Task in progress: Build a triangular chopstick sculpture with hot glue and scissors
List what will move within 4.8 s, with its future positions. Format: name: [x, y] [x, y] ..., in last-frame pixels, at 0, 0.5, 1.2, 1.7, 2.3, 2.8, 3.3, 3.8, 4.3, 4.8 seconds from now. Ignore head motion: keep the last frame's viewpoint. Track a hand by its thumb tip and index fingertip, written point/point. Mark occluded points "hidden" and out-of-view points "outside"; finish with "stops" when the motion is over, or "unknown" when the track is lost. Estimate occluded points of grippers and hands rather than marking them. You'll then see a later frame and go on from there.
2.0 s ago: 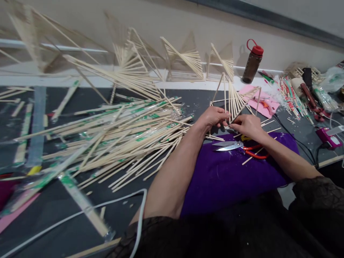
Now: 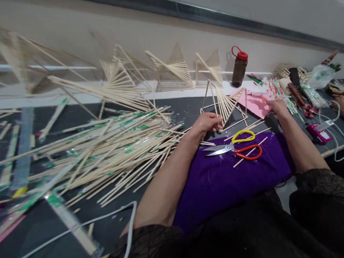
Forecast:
pink hot glue gun: [261, 111] [267, 120] [249, 127] [247, 126] [246, 126] [246, 127] [275, 103] [267, 106] [261, 108] [261, 108]

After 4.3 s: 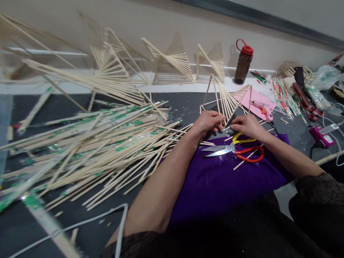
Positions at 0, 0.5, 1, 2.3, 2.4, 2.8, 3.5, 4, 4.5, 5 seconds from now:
left hand: [225, 118]/[225, 122] [225, 118]/[225, 121] [224, 118]/[225, 122] [225, 119]/[225, 122] [225, 118]/[225, 122] [225, 118]/[225, 122] [225, 118]/[225, 122] [225, 119]/[225, 122] [227, 118]/[224, 122] [221, 113]/[218, 111]
right hand: [232, 126]/[231, 127] [224, 126]/[227, 127] [225, 125]/[227, 128] [225, 125]/[227, 129] [225, 125]/[227, 129] [224, 125]/[226, 129] [225, 126]/[226, 129] [226, 126]/[224, 128] [227, 127]/[225, 128] [227, 121]/[228, 125]

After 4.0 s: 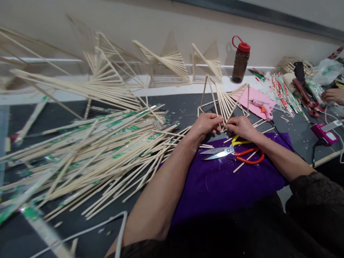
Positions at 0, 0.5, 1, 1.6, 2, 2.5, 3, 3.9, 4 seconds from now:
triangular chopstick sculpture: [226, 105] [225, 105] [224, 105] [223, 101] [224, 102] [224, 103] [217, 101] stops
left hand: [223, 119]/[224, 123] [226, 119]/[223, 123] [219, 114]/[216, 112] [222, 113]/[217, 111] [224, 116]/[218, 115] [224, 117]/[218, 116] [221, 114]/[214, 113] [225, 116]/[219, 116] [225, 118]/[218, 116]
right hand: [225, 126]/[224, 129] [226, 128]/[224, 128] [226, 122]/[227, 126] [230, 118]/[228, 120] [236, 115]/[233, 117] [231, 120]/[228, 122] [244, 106]/[243, 111] [230, 123]/[227, 124] [230, 124]/[227, 124]

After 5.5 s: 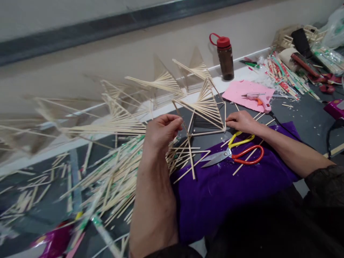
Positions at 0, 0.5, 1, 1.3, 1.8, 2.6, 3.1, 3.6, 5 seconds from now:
left hand: [184, 121]/[181, 122] [189, 140]/[184, 137] [178, 145]/[178, 143] [173, 138]/[171, 133] [187, 132]/[189, 131] [187, 133]/[189, 132] [190, 132]/[192, 130] [203, 136]/[205, 138] [173, 125]/[187, 120]
right hand: [227, 123]/[225, 125] [227, 125]/[225, 126] [227, 125]/[225, 126] [227, 125]/[225, 127] [227, 125]/[225, 126] [223, 127]/[222, 128] [227, 122]/[226, 123] [235, 117]/[234, 118] [192, 159]/[204, 165]

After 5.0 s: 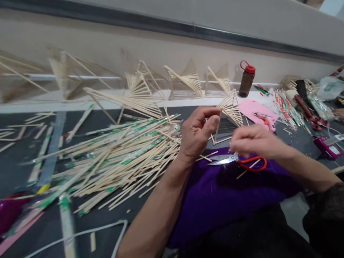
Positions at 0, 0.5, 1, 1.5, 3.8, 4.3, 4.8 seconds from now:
single wooden chopstick: hidden hidden hidden hidden [255, 138] [253, 123] [238, 123]
left hand: [219, 117]/[221, 118] [243, 129]/[251, 129] unknown
right hand: [237, 144]/[237, 153] [224, 156]/[237, 165] unknown

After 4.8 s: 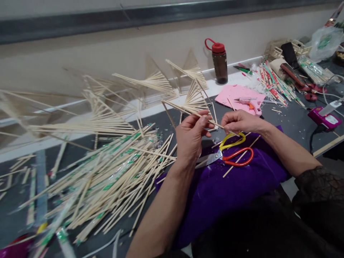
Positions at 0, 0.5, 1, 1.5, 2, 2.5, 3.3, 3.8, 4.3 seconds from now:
single wooden chopstick: [207, 120] [166, 114] [183, 111] [187, 114] [186, 117] stops
left hand: [210, 116]/[208, 113] [165, 103]/[162, 106] [173, 102]/[173, 101] [162, 114]/[154, 97] [166, 115]/[158, 103] [166, 113]/[161, 104] stops
right hand: [226, 130]/[225, 130] [226, 124]/[229, 127] [217, 128]/[217, 128] [218, 118]/[214, 120] [216, 122]/[212, 125] stops

